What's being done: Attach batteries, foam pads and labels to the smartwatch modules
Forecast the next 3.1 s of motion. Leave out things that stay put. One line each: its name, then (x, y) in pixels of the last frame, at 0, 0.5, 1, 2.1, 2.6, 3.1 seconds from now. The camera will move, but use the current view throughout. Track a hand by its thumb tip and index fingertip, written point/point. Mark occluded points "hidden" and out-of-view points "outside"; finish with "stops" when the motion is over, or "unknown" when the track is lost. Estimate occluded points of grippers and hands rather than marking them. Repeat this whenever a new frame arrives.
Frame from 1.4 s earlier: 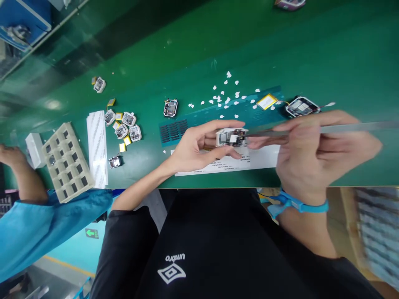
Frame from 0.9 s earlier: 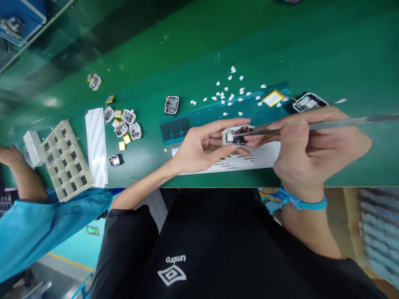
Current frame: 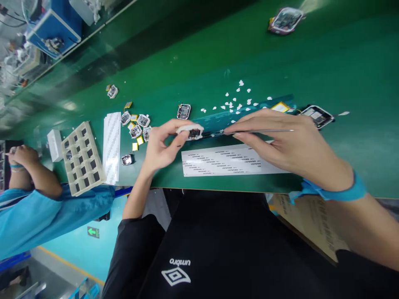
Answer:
metal tweezers: (252, 131) (246, 132) (224, 125) (252, 153) (257, 148) (254, 144)
white smartwatch module with battery: (191, 133) (202, 145) (209, 145) (207, 115) (214, 116) (209, 113)
left hand: (248, 130)/(254, 125) (254, 142)/(264, 138) (259, 142)/(269, 140) (256, 110)/(256, 110) (260, 111)/(257, 112) (259, 107)/(251, 115)
right hand: (293, 135)/(281, 135) (287, 133)/(274, 130) (280, 121)/(271, 121) (287, 139)/(266, 133) (285, 135)/(264, 124) (287, 130)/(265, 121)

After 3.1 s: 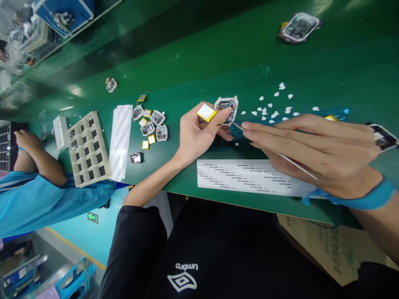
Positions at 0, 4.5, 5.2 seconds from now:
metal tweezers: (277, 154) (239, 165) (288, 194)
white smartwatch module with battery: (226, 110) (121, 125) (133, 129)
left hand: (286, 109)/(275, 118) (281, 52)/(280, 28) (208, 95)/(212, 93)
right hand: (318, 141)/(304, 132) (330, 131)/(333, 121) (340, 134)/(341, 117)

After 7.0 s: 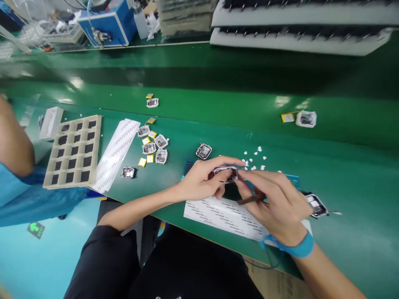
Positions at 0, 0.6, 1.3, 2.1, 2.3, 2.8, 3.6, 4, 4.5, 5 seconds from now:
metal tweezers: (251, 199) (251, 195) (250, 190) (270, 178) (260, 178) (256, 181) (247, 186) (247, 186) (277, 183) (266, 159)
pink smartwatch module with battery: (225, 174) (229, 170) (231, 167) (237, 167) (238, 168) (237, 164) (238, 165) (241, 168) (243, 170) (243, 172)
left hand: (290, 172)/(301, 166) (284, 172)/(297, 166) (284, 171)/(290, 165) (293, 174)/(290, 172) (297, 175)/(288, 172) (286, 173)/(284, 165) (283, 172)/(277, 170) (280, 173)/(279, 173) (286, 177)/(279, 171) (288, 191)/(293, 175)

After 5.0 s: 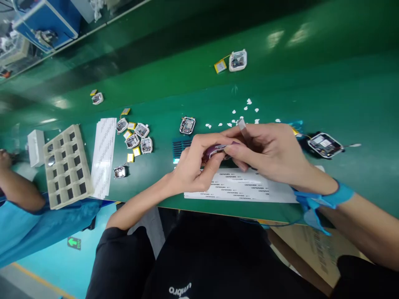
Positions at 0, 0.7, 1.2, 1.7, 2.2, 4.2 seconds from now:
metal tweezers: (245, 131) (347, 160) (301, 154) (286, 149) (320, 115) (277, 132)
pink smartwatch module with battery: (215, 153) (233, 186) (225, 180) (216, 173) (206, 166) (192, 135)
left hand: (278, 158)/(280, 139) (295, 197)/(301, 193) (281, 185)/(284, 184) (283, 181)/(280, 178) (283, 157)/(286, 152) (247, 135)/(258, 131)
right hand: (277, 145)/(272, 147) outside/(350, 167) (344, 150)/(325, 161) (329, 150)/(325, 169) (343, 118)/(329, 144) (287, 138)/(282, 142)

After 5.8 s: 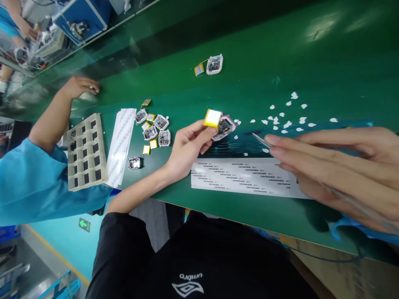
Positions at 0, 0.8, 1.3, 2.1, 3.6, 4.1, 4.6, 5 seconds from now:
metal tweezers: (321, 184) (288, 201) (284, 201) (299, 182) (314, 170) (318, 146) (282, 176) (252, 111)
pink smartwatch module with battery: (223, 127) (226, 138) (231, 140) (231, 139) (240, 147) (231, 139) (184, 110) (150, 88)
white smartwatch module with battery: (214, 65) (214, 65) (214, 65) (214, 65) (214, 65) (214, 65) (214, 65) (211, 30)
left hand: (274, 126)/(272, 129) (293, 135)/(267, 147) (298, 140)/(275, 138) (299, 143)/(280, 133) (306, 148)/(283, 147) (297, 151)/(281, 134) (214, 73)/(211, 70) (253, 71)/(246, 71)
right hand: (342, 165)/(330, 150) (332, 187)/(293, 188) (322, 185)/(290, 174) (319, 170)/(300, 156) (320, 166)/(303, 167) (346, 145)/(320, 142) (329, 158)/(323, 152) (308, 143)/(292, 138)

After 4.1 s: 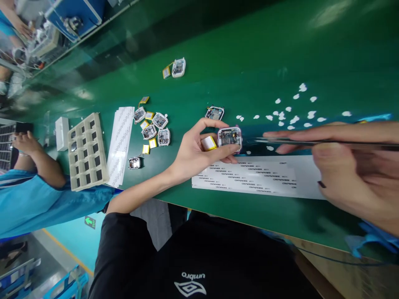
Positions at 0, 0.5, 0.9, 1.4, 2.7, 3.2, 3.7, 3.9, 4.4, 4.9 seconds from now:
metal tweezers: (324, 144) (285, 177) (252, 107) (249, 152) (260, 131) (266, 163) (269, 183) (275, 180) (336, 159) hidden
pink smartwatch module with battery: (229, 139) (180, 109) (144, 87) stops
white smartwatch module with battery: (178, 68) (178, 68) (204, 22) (243, 114) (271, 118) (251, 142) (248, 156) (252, 160) (259, 168) (265, 174)
left hand: (300, 149)/(284, 131) (213, 68)/(209, 65) (252, 63)/(246, 64) (323, 146)/(299, 129) (318, 149)/(311, 144) (324, 155)/(312, 144) (312, 159)/(306, 149) (321, 163)/(311, 153) (334, 170)/(328, 158) (330, 190)/(342, 190)
right hand: (355, 143)/(326, 139) (336, 156)/(330, 151) (312, 140)/(295, 135) (325, 157)/(312, 151) (328, 145)/(302, 137) (348, 150)/(326, 136) (331, 163)/(314, 147) (330, 158)/(315, 145) (320, 155)/(323, 162) unknown

